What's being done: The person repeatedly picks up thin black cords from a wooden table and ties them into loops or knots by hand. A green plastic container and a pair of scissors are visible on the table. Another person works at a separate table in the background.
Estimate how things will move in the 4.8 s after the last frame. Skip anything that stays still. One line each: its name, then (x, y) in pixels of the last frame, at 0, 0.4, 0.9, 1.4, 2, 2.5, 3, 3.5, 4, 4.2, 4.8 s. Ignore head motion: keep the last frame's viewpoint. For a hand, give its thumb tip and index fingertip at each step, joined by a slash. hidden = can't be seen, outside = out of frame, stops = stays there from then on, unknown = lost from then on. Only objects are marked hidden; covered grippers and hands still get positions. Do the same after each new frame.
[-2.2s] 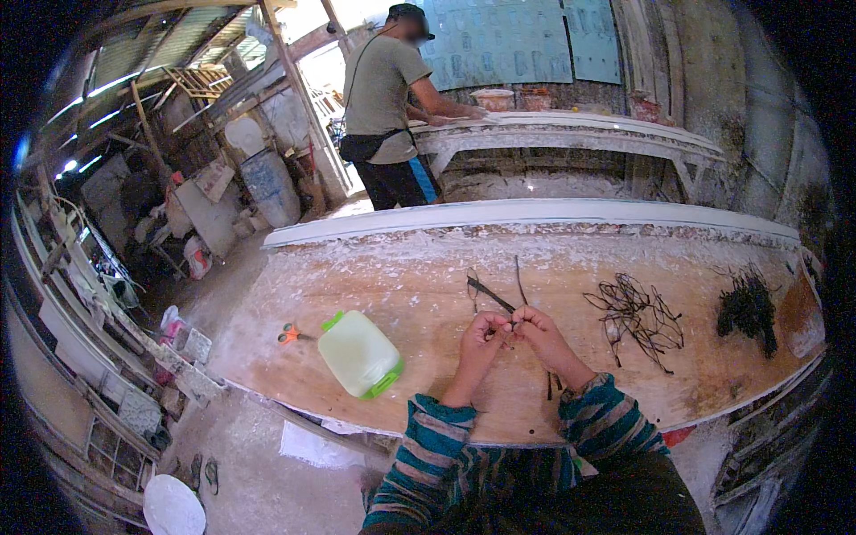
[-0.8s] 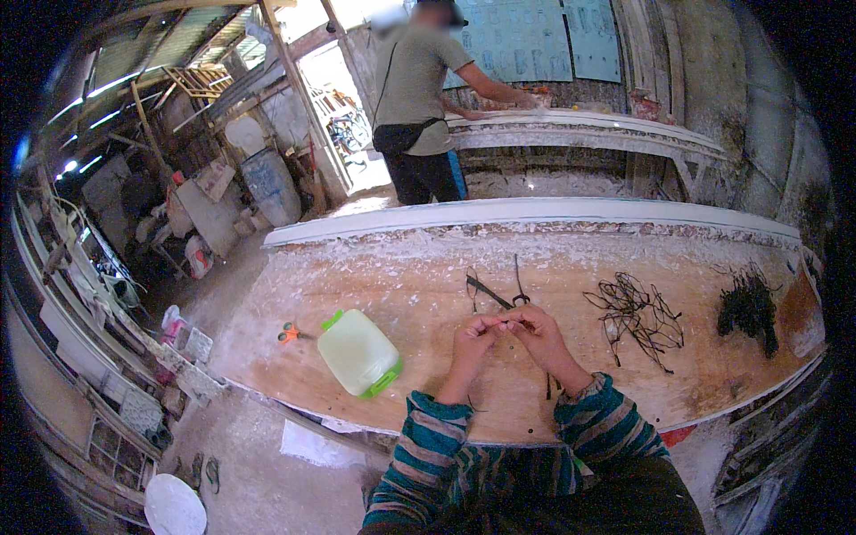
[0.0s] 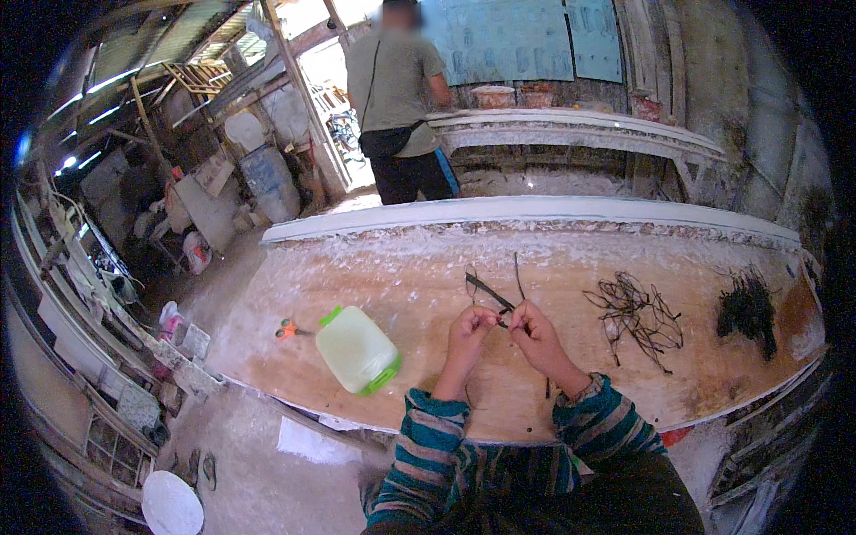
thin black cord: (503, 320) (501, 316) (511, 331) (516, 308) (498, 319) (519, 326) (507, 316) (524, 324) (493, 313) (489, 328) (511, 321)
left hand: (493, 317)/(494, 318) (477, 308)/(478, 310) (507, 325)/(503, 307) (493, 324)/(495, 312) (480, 314)/(481, 316) (515, 340)/(515, 341) (489, 317)/(490, 320) (507, 342)/(509, 339) (470, 310)/(466, 312) (461, 311)/(458, 309) (508, 334)/(506, 332)
right hand: (511, 330)/(513, 327) (509, 324)/(510, 310) (514, 321)/(519, 318) (548, 295)/(542, 283) (519, 317)/(517, 307) (531, 309)/(536, 296) (526, 311)/(527, 306) (548, 299)/(545, 295) (524, 319)/(523, 321) (512, 340)/(506, 342) (522, 317)/(531, 313)

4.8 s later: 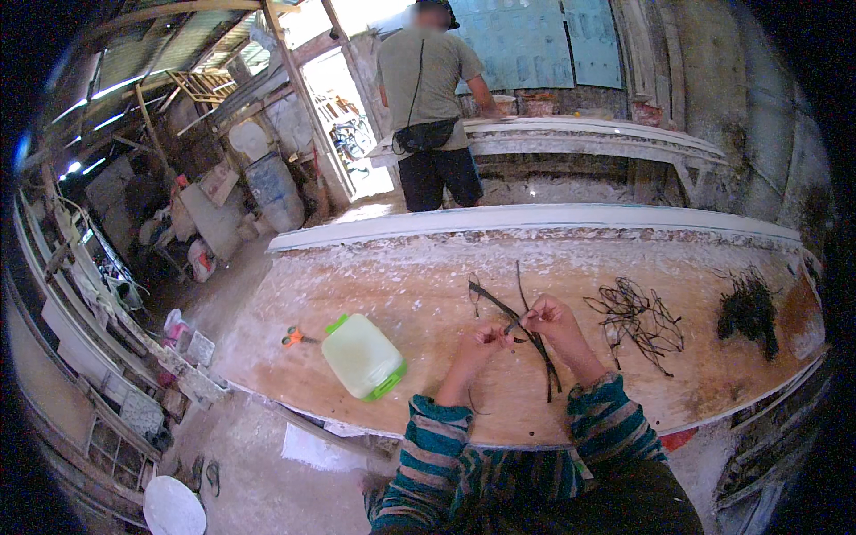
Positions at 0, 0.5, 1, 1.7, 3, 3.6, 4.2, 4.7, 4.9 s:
thin black cord: (514, 328) (512, 321) (485, 347) (525, 342) (493, 337) (526, 333) (484, 345) (507, 324) (536, 328)
left hand: (511, 340)/(509, 338) (499, 332)/(494, 334) (463, 319)/(464, 315) (520, 355)/(518, 359) (482, 324)/(483, 319) (522, 354)/(520, 351) (471, 321)/(470, 319) (503, 333)/(499, 333) (530, 351)/(521, 353)
right hand: (525, 323)/(533, 319) (537, 308)/(536, 303) (502, 363)/(493, 359) (533, 325)/(530, 316) (503, 356)/(502, 357) (542, 307)/(541, 301) (499, 375)/(498, 369) (525, 321)/(535, 322) (548, 302)/(552, 306)

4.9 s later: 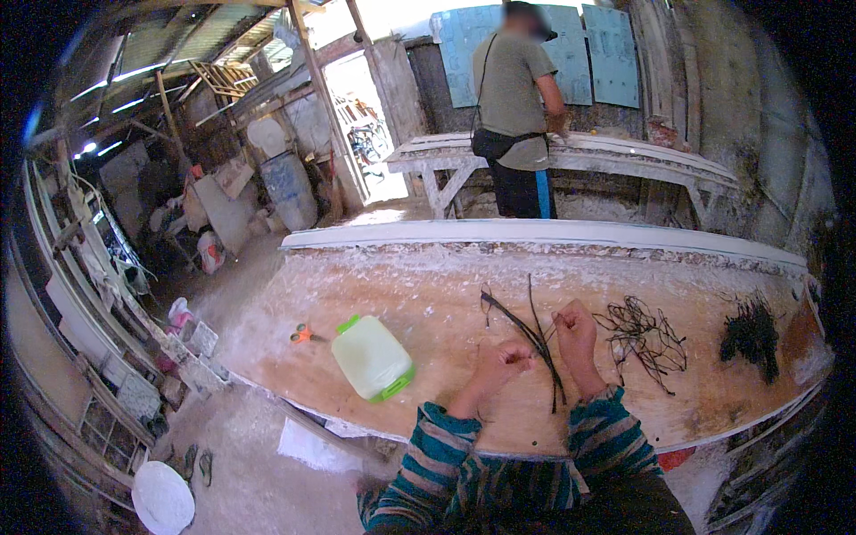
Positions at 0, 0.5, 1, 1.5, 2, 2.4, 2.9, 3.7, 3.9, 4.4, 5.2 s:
thin black cord: (543, 340) (521, 331) (487, 352) (501, 355) (535, 343) (538, 347) (504, 340) (509, 344) (524, 345) (543, 347) (511, 330)
left hand: (536, 363)/(527, 364) (504, 340)/(497, 348) (475, 332)/(474, 333) (494, 336)/(494, 333) (528, 365)/(530, 364) (532, 374)/(536, 372) (487, 333)/(487, 331) (504, 341)/(505, 339) (518, 350)/(520, 349) (536, 368)/(540, 369) (497, 334)/(501, 334)
right hand: (556, 315)/(560, 320) (546, 322)/(545, 320) (503, 382)/(500, 379) (504, 377)/(507, 371) (542, 328)/(546, 325) (540, 322)/(537, 318) (520, 347)/(519, 344) (518, 348)/(519, 345) (535, 332)/(540, 333) (549, 318)/(546, 312) (535, 331)/(535, 328)

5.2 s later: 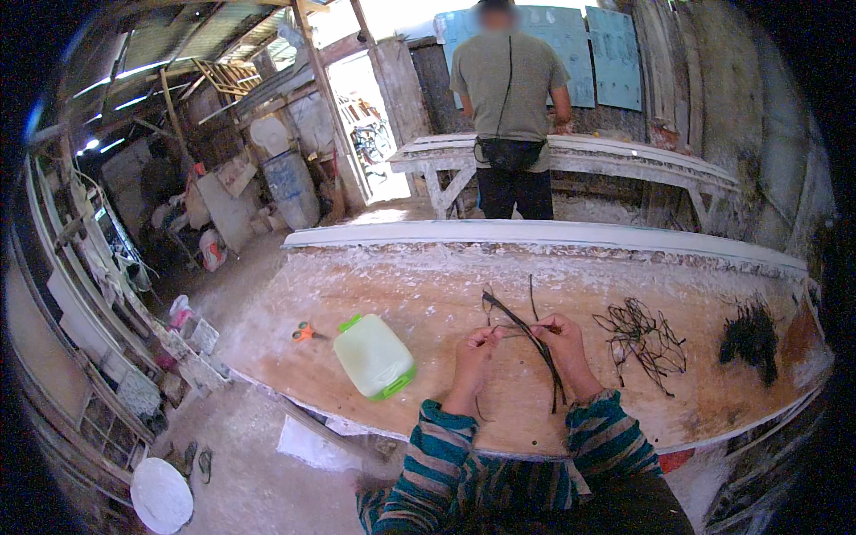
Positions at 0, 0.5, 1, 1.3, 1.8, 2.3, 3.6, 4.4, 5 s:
thin black cord: (512, 330) (506, 328) (484, 341) (487, 354) (548, 373) (628, 338) hidden hidden hidden
flat black cord: hidden hidden hidden (514, 323) (514, 323) (530, 336) (535, 309) (565, 298) (537, 284)
left hand: (498, 334)/(502, 334) (487, 331)/(491, 328) (466, 326)/(468, 326) (469, 322)/(473, 325) (527, 337)/(527, 339) (520, 328)/(528, 317) (512, 311)/(510, 305) (506, 322)/(508, 316) (534, 326)/(537, 324)
right hand: (536, 331)/(536, 329) (533, 329)/(534, 332) (508, 356)/(509, 355) (500, 373)/(505, 373) (561, 403)/(559, 404) (636, 332)/(642, 340) (568, 322)/(563, 332) (618, 299)/(611, 288) (560, 333)/(557, 335)

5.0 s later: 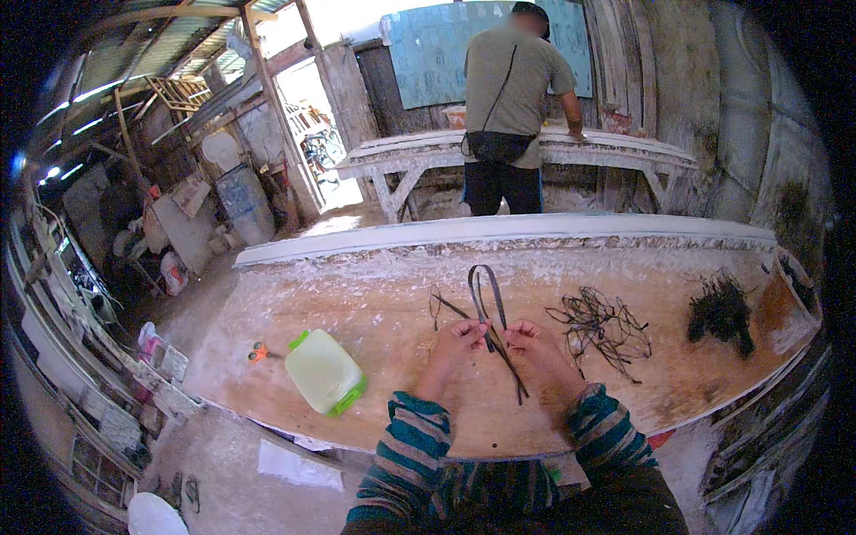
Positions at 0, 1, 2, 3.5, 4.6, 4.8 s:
flat black cord: (483, 284) (492, 296) (483, 297) (491, 295) (467, 297) (464, 300)
left hand: (484, 326)/(488, 324) (495, 334)/(495, 328) (493, 334)/(496, 335) (494, 336)/(499, 339) (482, 330)/(486, 331) (488, 331)/(491, 332)
right hand: (511, 332)/(509, 334) (502, 343)/(503, 343) (502, 340)/(503, 342) (499, 346)/(506, 343) stops

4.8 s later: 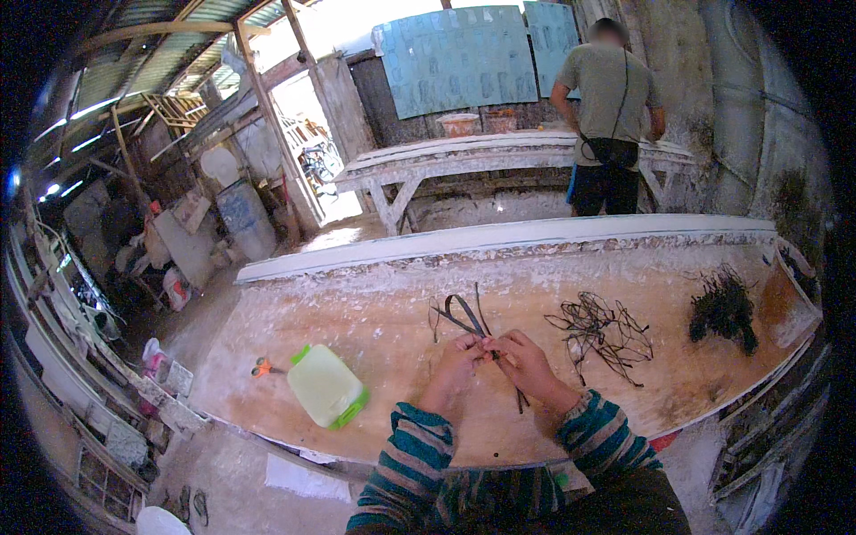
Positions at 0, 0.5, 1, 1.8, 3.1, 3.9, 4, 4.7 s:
flat black cord: (461, 310) (455, 314) (449, 318) (479, 318) (485, 301) (480, 305) (481, 303) (527, 309)
right hand: (502, 358)/(492, 345) (503, 347)/(504, 346) (503, 342)/(500, 341) (508, 346)/(506, 349) (501, 353)/(496, 345) (508, 340)/(511, 340) (510, 341)/(512, 341) (507, 351)/(505, 346)

